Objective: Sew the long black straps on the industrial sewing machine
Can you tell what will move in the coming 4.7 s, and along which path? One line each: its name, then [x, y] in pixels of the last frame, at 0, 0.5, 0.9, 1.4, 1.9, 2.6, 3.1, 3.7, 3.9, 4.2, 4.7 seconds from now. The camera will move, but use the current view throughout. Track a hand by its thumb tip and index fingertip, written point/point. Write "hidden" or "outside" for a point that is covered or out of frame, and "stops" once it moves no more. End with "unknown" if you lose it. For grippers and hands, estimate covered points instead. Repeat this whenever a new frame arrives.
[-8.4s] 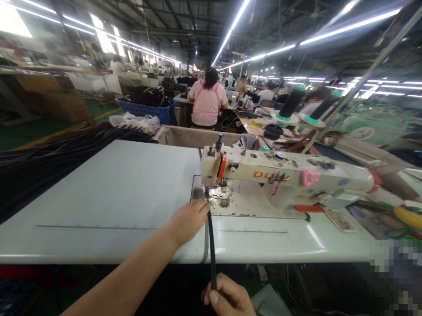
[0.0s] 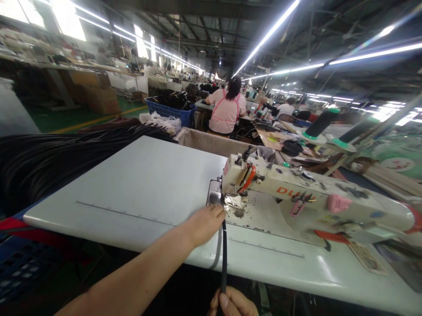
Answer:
long black strap: [224, 228] [215, 228] [191, 220] [195, 233] [195, 229] [197, 213] [197, 215] [198, 216] stops
left hand: [218, 219]/[225, 217] [218, 214]/[221, 215] [197, 204]/[199, 203] [180, 282]/[196, 261] [185, 264]/[182, 270] [198, 210]/[196, 214] [199, 212]/[197, 215] [201, 212]/[200, 216] [201, 212]/[200, 216] [201, 212]/[202, 216] [199, 215]/[203, 216]

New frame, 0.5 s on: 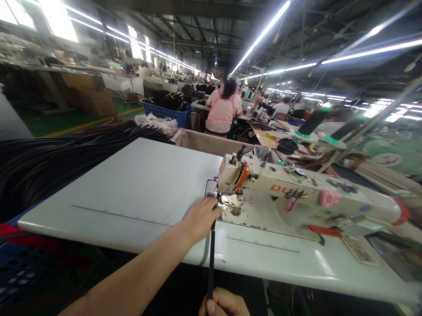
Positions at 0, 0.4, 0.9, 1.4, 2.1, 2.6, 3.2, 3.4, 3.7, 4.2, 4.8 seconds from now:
long black strap: [213, 226] [188, 219] [192, 232] [193, 228] [194, 212] [194, 214] [196, 215] [196, 215] [197, 214] [198, 215] [202, 216]
left hand: [215, 213]/[218, 213] [194, 203]/[196, 203] [178, 280]/[194, 260] [183, 262]/[180, 269] [195, 209]/[193, 214] [196, 211]/[195, 215] [198, 212]/[197, 215] [198, 211]/[198, 216] [199, 211]/[200, 215] [196, 214]/[201, 215] [207, 220]/[208, 216]

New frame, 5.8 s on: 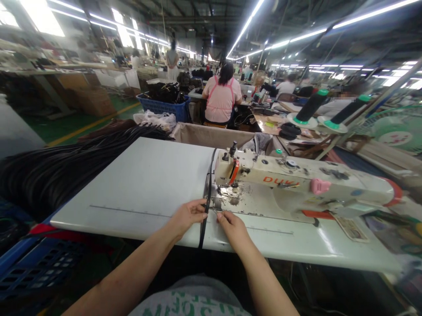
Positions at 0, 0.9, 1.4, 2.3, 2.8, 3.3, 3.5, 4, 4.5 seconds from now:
long black strap: [207, 205] [206, 206] [199, 210] [194, 219] [192, 222] [193, 222] [193, 222] [194, 223] [198, 223]
pink thread snips: [220, 212] [215, 210] [218, 212] [206, 214] [205, 224] [205, 227] [205, 228] [207, 224] [211, 227]
left hand: [209, 215]/[208, 202] [207, 215]/[207, 203] [204, 218]/[205, 212] [192, 227]/[192, 225] [192, 226]/[194, 221] [194, 227]/[196, 222] [194, 227]/[198, 225] [194, 226]/[200, 225] [198, 231]/[205, 228]
right hand: [218, 214]/[219, 224] [214, 211]/[214, 218] [214, 214]/[215, 219] [198, 215]/[200, 219] [205, 224]/[206, 227] [205, 226]/[206, 229] [205, 227]/[205, 229] [208, 224]/[208, 236] [200, 228]/[200, 223]

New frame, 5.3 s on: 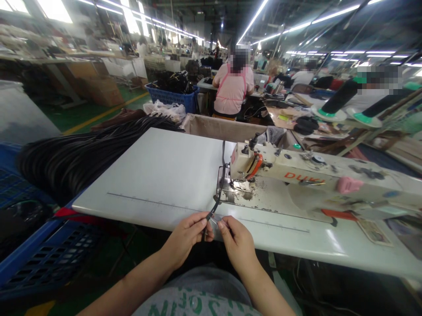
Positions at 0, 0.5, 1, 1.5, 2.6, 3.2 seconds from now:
long black strap: [210, 215] [210, 217] [214, 208] [213, 200] [199, 182] [194, 185]
pink thread snips: [219, 224] [229, 216] [263, 215] [274, 217] stops
left hand: [209, 219]/[214, 219] [209, 217]/[213, 217] [218, 225]/[214, 223] [217, 199]/[216, 199] [196, 170]/[192, 173] [187, 173]/[183, 176]
right hand: [220, 221]/[219, 229] [231, 216]/[228, 224] [258, 214]/[261, 209] [218, 248]/[218, 253] [258, 251]/[260, 272] [255, 253]/[253, 271]

